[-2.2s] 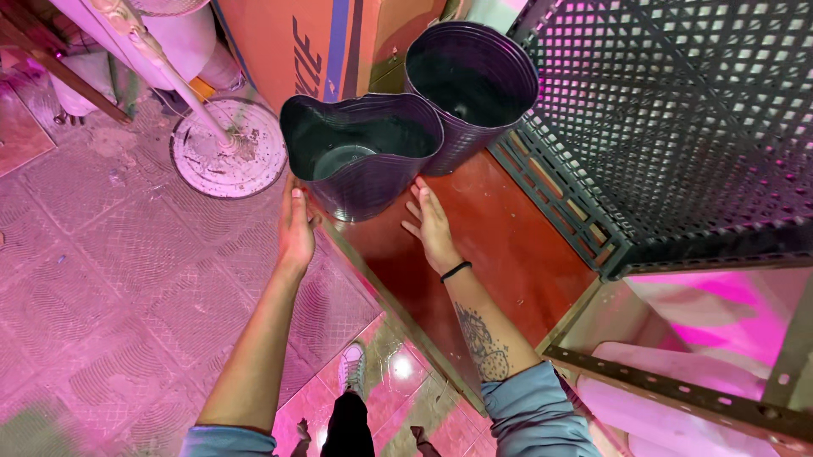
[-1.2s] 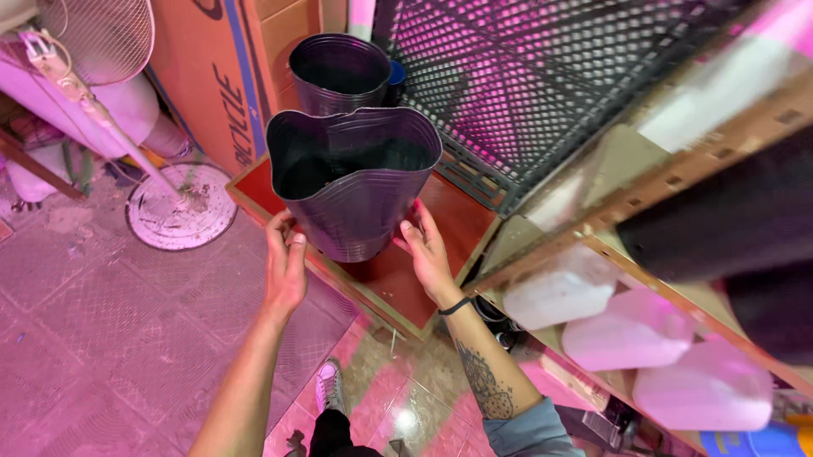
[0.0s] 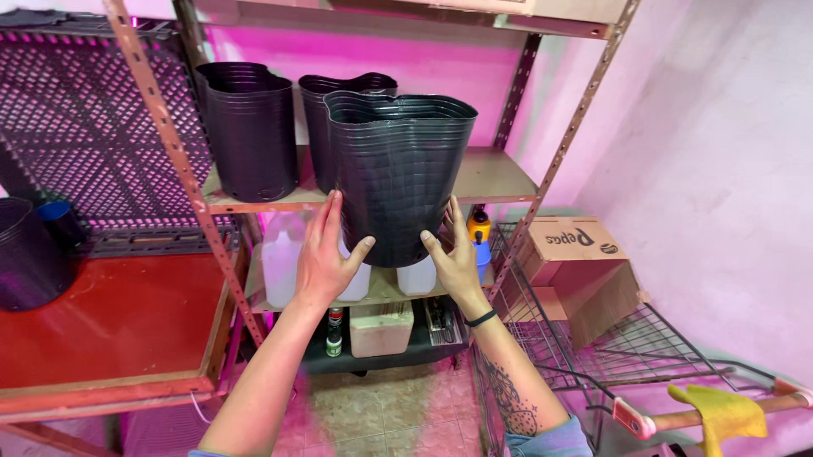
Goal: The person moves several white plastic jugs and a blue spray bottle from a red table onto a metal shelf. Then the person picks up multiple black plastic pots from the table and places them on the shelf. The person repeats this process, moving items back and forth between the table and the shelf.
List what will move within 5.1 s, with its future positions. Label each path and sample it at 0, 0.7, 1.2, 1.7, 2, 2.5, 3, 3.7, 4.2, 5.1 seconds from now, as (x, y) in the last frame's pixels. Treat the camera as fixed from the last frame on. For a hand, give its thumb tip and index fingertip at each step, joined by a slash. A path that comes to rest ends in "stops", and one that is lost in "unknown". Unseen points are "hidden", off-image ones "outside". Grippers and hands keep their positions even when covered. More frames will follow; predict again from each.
black plastic pot with dented rim: (396, 175) (454, 143) (445, 125) (441, 117) stops
round black plastic pot: (23, 254) (23, 254) (23, 254) (23, 254) (23, 254) (23, 254) (23, 254) (18, 250) (20, 254) (114, 237)
left hand: (372, 238)/(338, 192) (422, 197)/(404, 162) (413, 179)/(396, 149) (379, 223)/(363, 191) (290, 277)/(269, 247) (111, 347)/(85, 329) (2, 330)/outside outside outside (124, 314)/(54, 286)
right hand: (422, 232)/(452, 193) (461, 198)/(487, 171) (451, 180)/(475, 156) (422, 226)/(433, 200) (353, 277)/(351, 250) (230, 308)/(224, 289) (115, 277)/(113, 268) (82, 246)/(93, 250) (90, 254)/(99, 255) (173, 283)/(196, 239)

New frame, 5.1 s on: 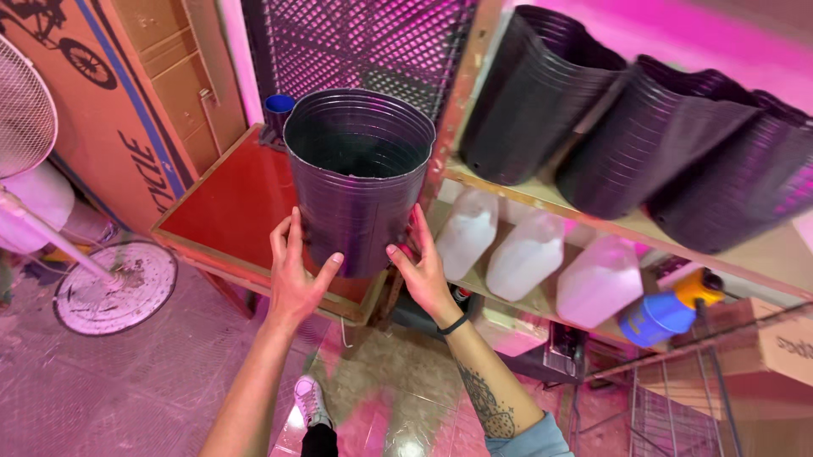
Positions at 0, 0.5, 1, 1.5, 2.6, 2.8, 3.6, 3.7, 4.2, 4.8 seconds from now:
round black plastic pot: (358, 182) (560, 227) (804, 276) outside outside stops
left hand: (339, 258)/(296, 209) (499, 302)/(470, 237) (697, 345)/(686, 260) (802, 323)/(801, 254) (784, 276)/(776, 226) (742, 296)/(731, 252) (567, 417)/(558, 360) (554, 434)/(539, 370) (497, 447)/(479, 375) outside/(447, 392)
right hand: (389, 246)/(417, 205) (552, 312)/(609, 272) (742, 358)/outside outside outside (809, 338)/outside outside outside outside outside

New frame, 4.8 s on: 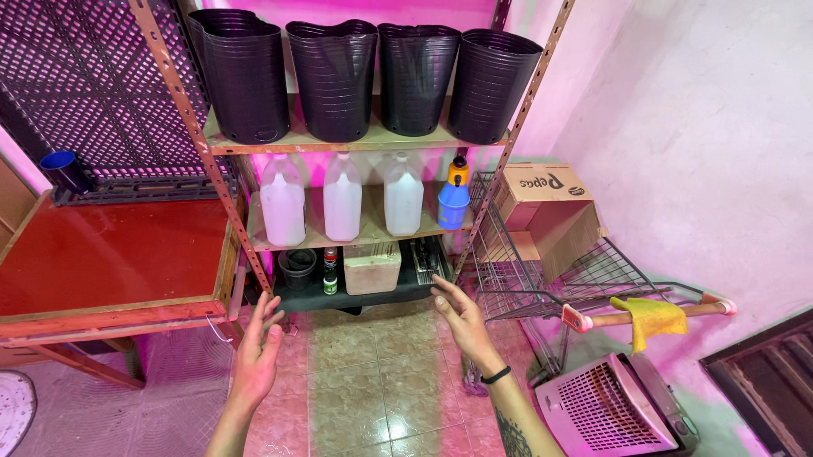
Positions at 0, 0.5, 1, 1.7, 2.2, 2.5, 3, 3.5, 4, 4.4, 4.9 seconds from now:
left hand: (278, 324)/(265, 291) (286, 340)/(267, 303) (317, 375)/(301, 339) (258, 401)/(279, 346) (199, 433)/(253, 363) (270, 391)/(256, 344) (258, 339)/(244, 305) (256, 261)/(241, 231) (244, 170)/(224, 148) (239, 133)/(218, 114) (237, 110)/(215, 90)
right hand: (437, 300)/(433, 277) (466, 297)/(459, 273) (505, 324)/(494, 297) (532, 327)/(499, 306) (560, 327)/(514, 303) (515, 333)/(500, 300) (450, 301)/(447, 270) (403, 231)/(399, 208) (354, 152)/(349, 135) (312, 128)/(311, 109) (279, 99)/(295, 87)

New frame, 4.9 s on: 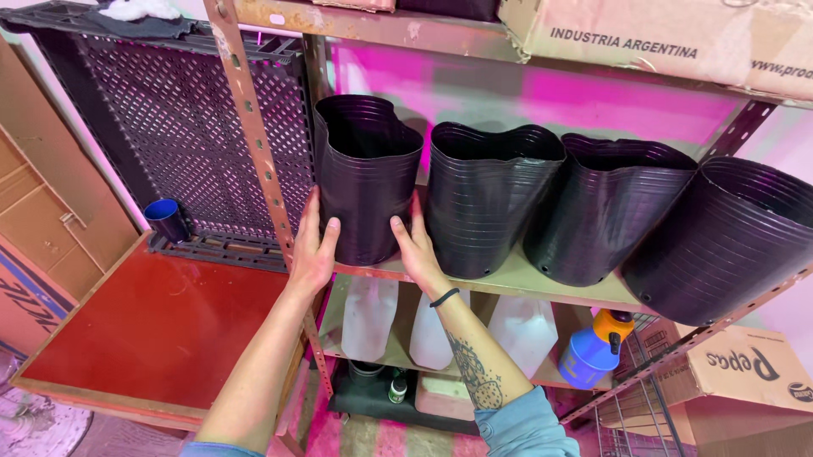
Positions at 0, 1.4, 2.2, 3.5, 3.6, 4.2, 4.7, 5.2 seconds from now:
narrow bent black plastic pot: (366, 180) (265, 356) (190, 292) (138, 250) stops
left hand: (335, 217)/(315, 185) (231, 424)/(216, 393) (152, 332)/(149, 319) (92, 299)/(88, 285) (97, 303)/(95, 288) (202, 365)/(204, 332) (368, 346)/(367, 305) (432, 252)/(422, 218)
right hand: (391, 211)/(414, 188) (317, 356)/(314, 336) (227, 289)/(229, 284) (202, 255)/(203, 252) (214, 259)/(213, 254) (345, 321)/(334, 301) (520, 338)/(509, 304) (569, 277)/(565, 252)

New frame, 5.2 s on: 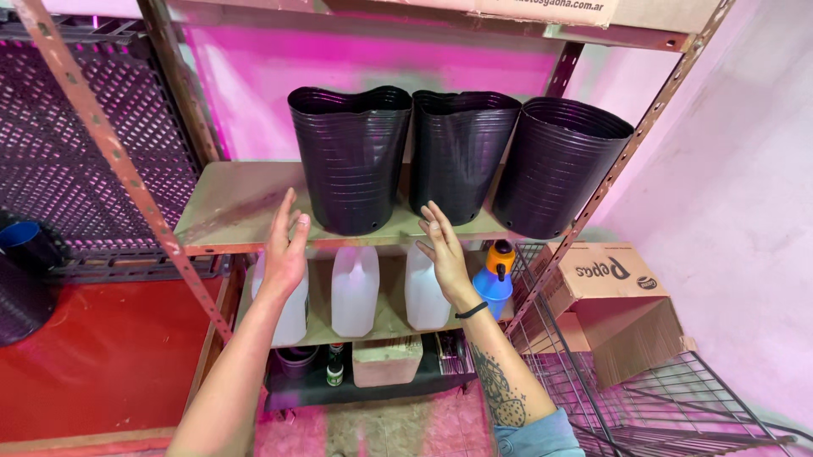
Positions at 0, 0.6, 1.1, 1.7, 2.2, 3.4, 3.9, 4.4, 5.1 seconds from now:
wavy-rimmed black plastic pot: (351, 159) (355, 159) (328, 208) (180, 337) (120, 347) (43, 279) stops
left hand: (305, 220)/(293, 191) (317, 187)/(301, 163) (268, 252)/(252, 218) (123, 403)/(112, 374) (71, 400)/(71, 387) (4, 330)/(3, 325) outside (67, 386)/(64, 355) (308, 323)/(311, 289)
right hand: (434, 222)/(432, 203) (393, 182)/(407, 165) (378, 242)/(392, 209) (260, 335)/(263, 305) (177, 329)/(195, 324) (96, 269)/(120, 268) (133, 290)/(136, 285) (224, 304)/(213, 290) (457, 303)/(442, 276)

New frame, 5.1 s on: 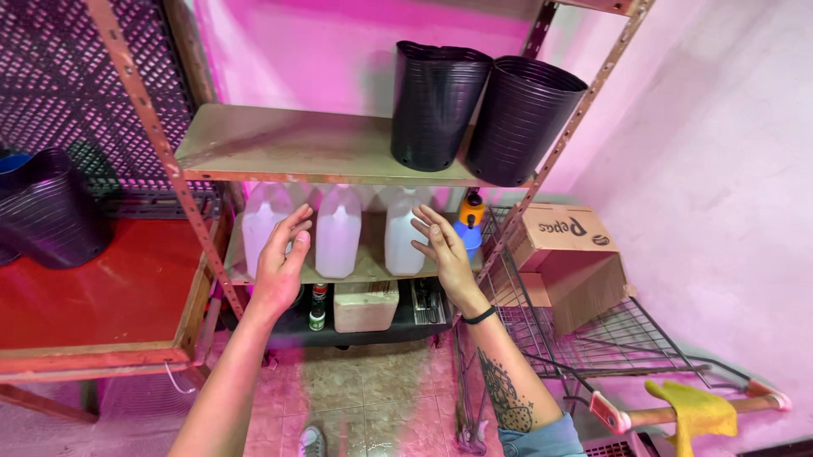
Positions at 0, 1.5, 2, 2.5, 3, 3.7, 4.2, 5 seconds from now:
black plastic pot with dented rim: (434, 105) (430, 105) (397, 155) (270, 241) (122, 287) outside outside outside
left hand: (302, 236)/(305, 208) (390, 119)/(382, 99) (344, 184)/(333, 155) (226, 287)/(209, 258) (72, 342)/(66, 326) outside outside outside
right hand: (432, 225)/(420, 206) (454, 137)/(473, 121) (425, 194)/(447, 167) (314, 267)/(331, 234) (172, 303)/(192, 264) (17, 305)/(59, 276) outside (63, 276)/(65, 262)

